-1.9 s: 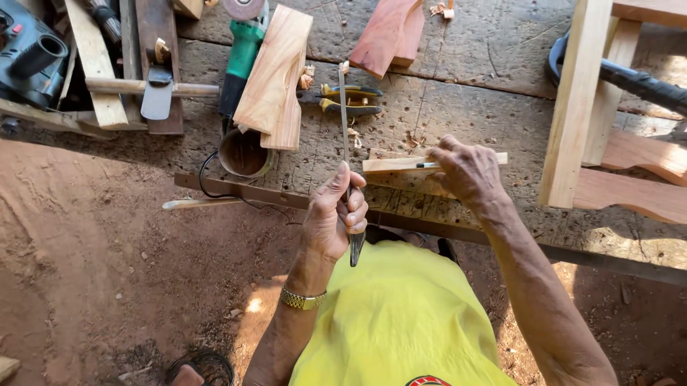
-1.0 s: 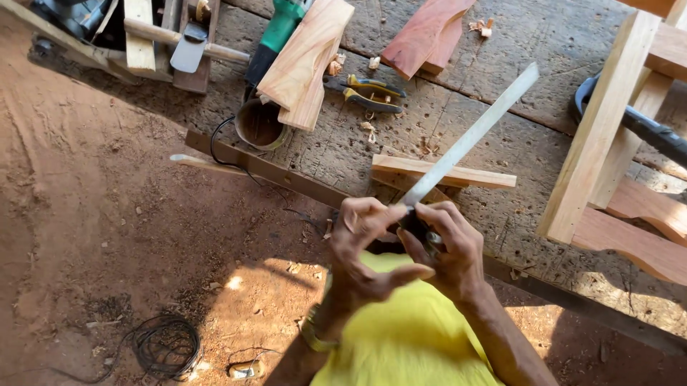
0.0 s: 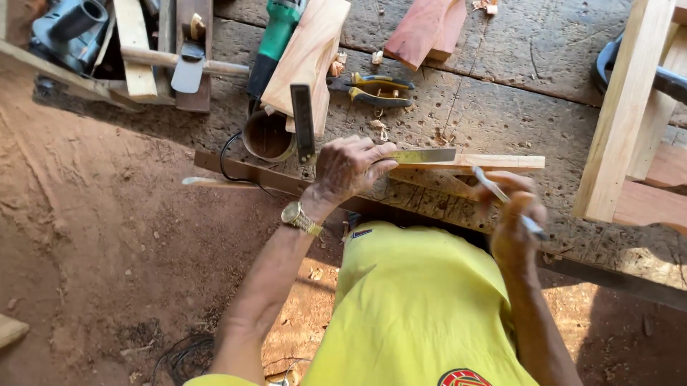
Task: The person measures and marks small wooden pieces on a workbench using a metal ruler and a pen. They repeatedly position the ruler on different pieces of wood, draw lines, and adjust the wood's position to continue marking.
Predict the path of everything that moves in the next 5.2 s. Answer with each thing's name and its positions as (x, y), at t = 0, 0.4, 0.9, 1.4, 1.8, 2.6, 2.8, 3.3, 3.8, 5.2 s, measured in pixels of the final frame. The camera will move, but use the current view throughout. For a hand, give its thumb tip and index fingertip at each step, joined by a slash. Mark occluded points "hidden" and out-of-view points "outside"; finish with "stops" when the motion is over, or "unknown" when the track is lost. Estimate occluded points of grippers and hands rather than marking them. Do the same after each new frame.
metal try square with black handle: (370, 157) (378, 151) (380, 148) (380, 148) (382, 149) (378, 153) (378, 153) (377, 152) (384, 135) (425, 135)
ballpoint pen: (507, 200) (474, 165) (469, 156) (469, 155) (471, 156) (446, 186) (443, 186) (442, 185) (509, 177) (409, 206)
left hand: (397, 159)/(392, 146) (399, 157)/(395, 144) (401, 155)/(394, 143) (400, 154)/(395, 143) (399, 155)/(393, 144) (396, 157)/(391, 147) (396, 158)/(390, 148) (396, 160)/(389, 147) (396, 137)/(391, 131) (427, 176)/(428, 181)
right hand: (519, 189)/(489, 177) (458, 156)/(458, 145) (438, 154)/(449, 141) (439, 153)/(449, 140) (444, 151)/(453, 139) (422, 172)/(431, 170) (421, 173)/(430, 171) (420, 172)/(429, 170) (492, 149)/(475, 160) (435, 189)/(437, 167)

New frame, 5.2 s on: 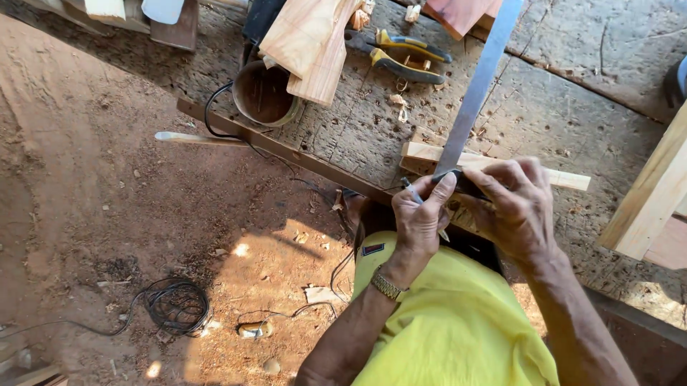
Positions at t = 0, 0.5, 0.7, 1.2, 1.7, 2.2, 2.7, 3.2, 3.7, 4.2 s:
metal try square with black handle: (462, 127) (452, 116) (453, 114) (451, 115) (449, 113) (453, 115) (452, 114) (450, 117) (462, 111) (605, 189)
ballpoint pen: (423, 206) (421, 199) (421, 199) (421, 198) (419, 200) (386, 190) (417, 183) (393, 214) (372, 139) (387, 128)
orange-brown notched wooden piece: (494, 168) (491, 165) (492, 165) (493, 165) (491, 166) (494, 170) (496, 170) (496, 171) (481, 160) (468, 180)
left hand: (452, 176)/(451, 182) (447, 168)/(447, 176) (446, 169)/(447, 176) (442, 171)/(442, 177) (440, 171)/(441, 176) (375, 186)/(400, 177) (426, 159)/(433, 166) (411, 181)/(413, 197) (422, 143)/(413, 137) (419, 129)/(407, 138)
right hand: (457, 192)/(466, 168) (448, 184)/(441, 157) (447, 184)/(440, 155) (446, 184)/(440, 158) (447, 186)/(439, 159) (449, 187)/(438, 161) (448, 188)/(438, 163) (450, 183)/(437, 158) (483, 168)/(470, 151) (663, 202)/(655, 216)

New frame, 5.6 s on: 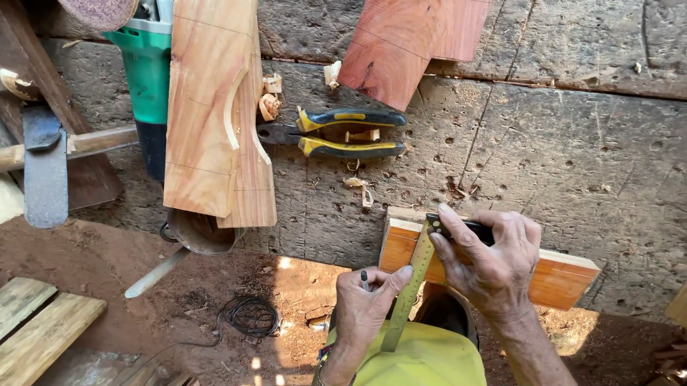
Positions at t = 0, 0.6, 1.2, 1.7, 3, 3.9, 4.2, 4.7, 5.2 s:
metal try square with black handle: (420, 261) (417, 269) (421, 267) (424, 266) hidden outside outside outside outside
ballpoint pen: (365, 280) (354, 303) (399, 293) (401, 296) (183, 106) (430, 198) (402, 220) outside outside
orange-brown notched wooden piece: (486, 263) (487, 273) (492, 284) (503, 289) (434, 73) stops
pale notched wooden piece: (209, 96) (209, 96) (209, 96) (209, 96) (217, 60) (489, 210) (501, 242) outside outside
left hand: (406, 275)/(400, 293) (389, 289)/(381, 301) (412, 284)/(413, 255) (416, 290)/(416, 262) (251, 119)/(175, 115) (456, 199)/(446, 200) (464, 270)/(464, 205) outside outside

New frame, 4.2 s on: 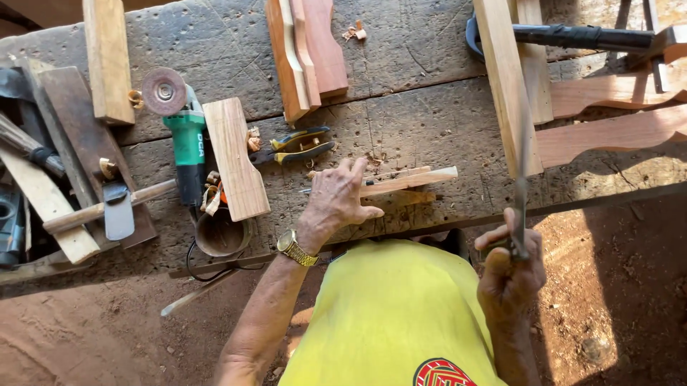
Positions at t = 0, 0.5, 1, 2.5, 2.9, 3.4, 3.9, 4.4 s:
metal try square with black handle: (521, 193) (399, 199) (333, 262) (384, 169) stops
ballpoint pen: (335, 187) (392, 254) (369, 331) (528, 190) (464, 194) (458, 194) stops
pale notched wooden piece: (392, 184) (389, 201) (389, 201) (388, 177) (386, 180) stops
left hand: (382, 210)/(361, 166) (406, 262)/(420, 222) (301, 251)/(326, 229) (391, 174)/(377, 167) stops
right hand: (499, 245)/(504, 218) (411, 272)/(407, 237) (378, 319)/(372, 296) (528, 166)/(479, 171) (440, 176)/(443, 175) stops

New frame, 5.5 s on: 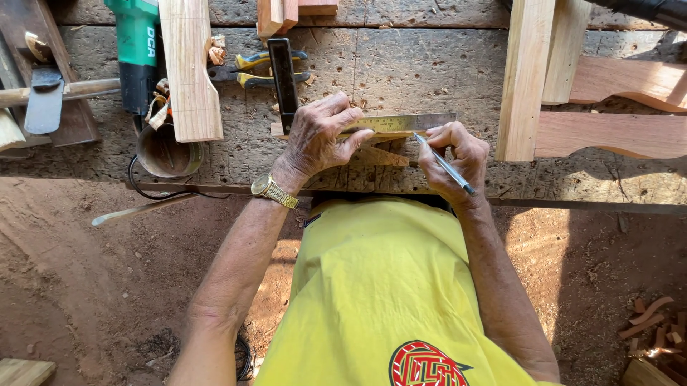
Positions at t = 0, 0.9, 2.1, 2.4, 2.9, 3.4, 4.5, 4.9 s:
metal try square with black handle: (368, 124) (367, 127) (367, 116) (388, 86) (402, 93) stops
ballpoint pen: (444, 164) (443, 164) (472, 186) (412, 198) (432, 173) (434, 168) (462, 191) (438, 171)
left hand: (373, 130)/(357, 123) (373, 132)/(356, 125) (372, 123)/(357, 117) (402, 71)/(388, 95) (378, 169)/(414, 132) (375, 158)/(411, 139) (368, 157)/(405, 139) (366, 161)/(408, 141)
right hand: (426, 141)/(432, 145) (425, 143)/(432, 147) (459, 152)/(439, 155) (372, 185)/(373, 167) (406, 155)/(401, 158) (405, 153)/(400, 155) (448, 158)/(433, 164) (431, 150)/(429, 146)

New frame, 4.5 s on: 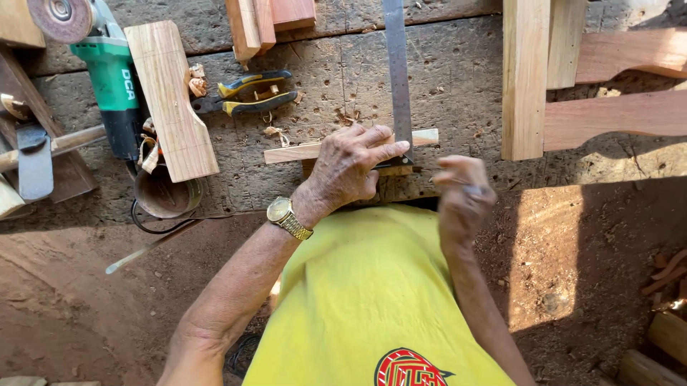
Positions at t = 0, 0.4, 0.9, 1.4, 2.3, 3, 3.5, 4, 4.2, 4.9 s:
metal try square with black handle: (400, 96) (400, 98) (397, 100) (408, 97) (595, 155) (424, 217) (378, 162) stops
ballpoint pen: (472, 191) (444, 176) (444, 174) (444, 163) (605, 241) (522, 216) (456, 196) (413, 184) stops
pale notched wooden piece: (352, 147) (352, 149) (349, 150) (364, 152) (354, 169) (330, 163) (332, 164) (331, 151) stops
left hand: (370, 164)/(407, 143) (369, 169)/(410, 145) (367, 170)/(408, 146) (385, 163)/(413, 145) (365, 152)/(376, 134) (376, 229)/(377, 214) (369, 143)/(362, 126) (371, 143)/(368, 119) stops
right hand: (454, 159)/(439, 164) (436, 154)/(433, 151) (432, 153)/(429, 154) (417, 152)/(417, 163) (577, 205)/(577, 209) unknown

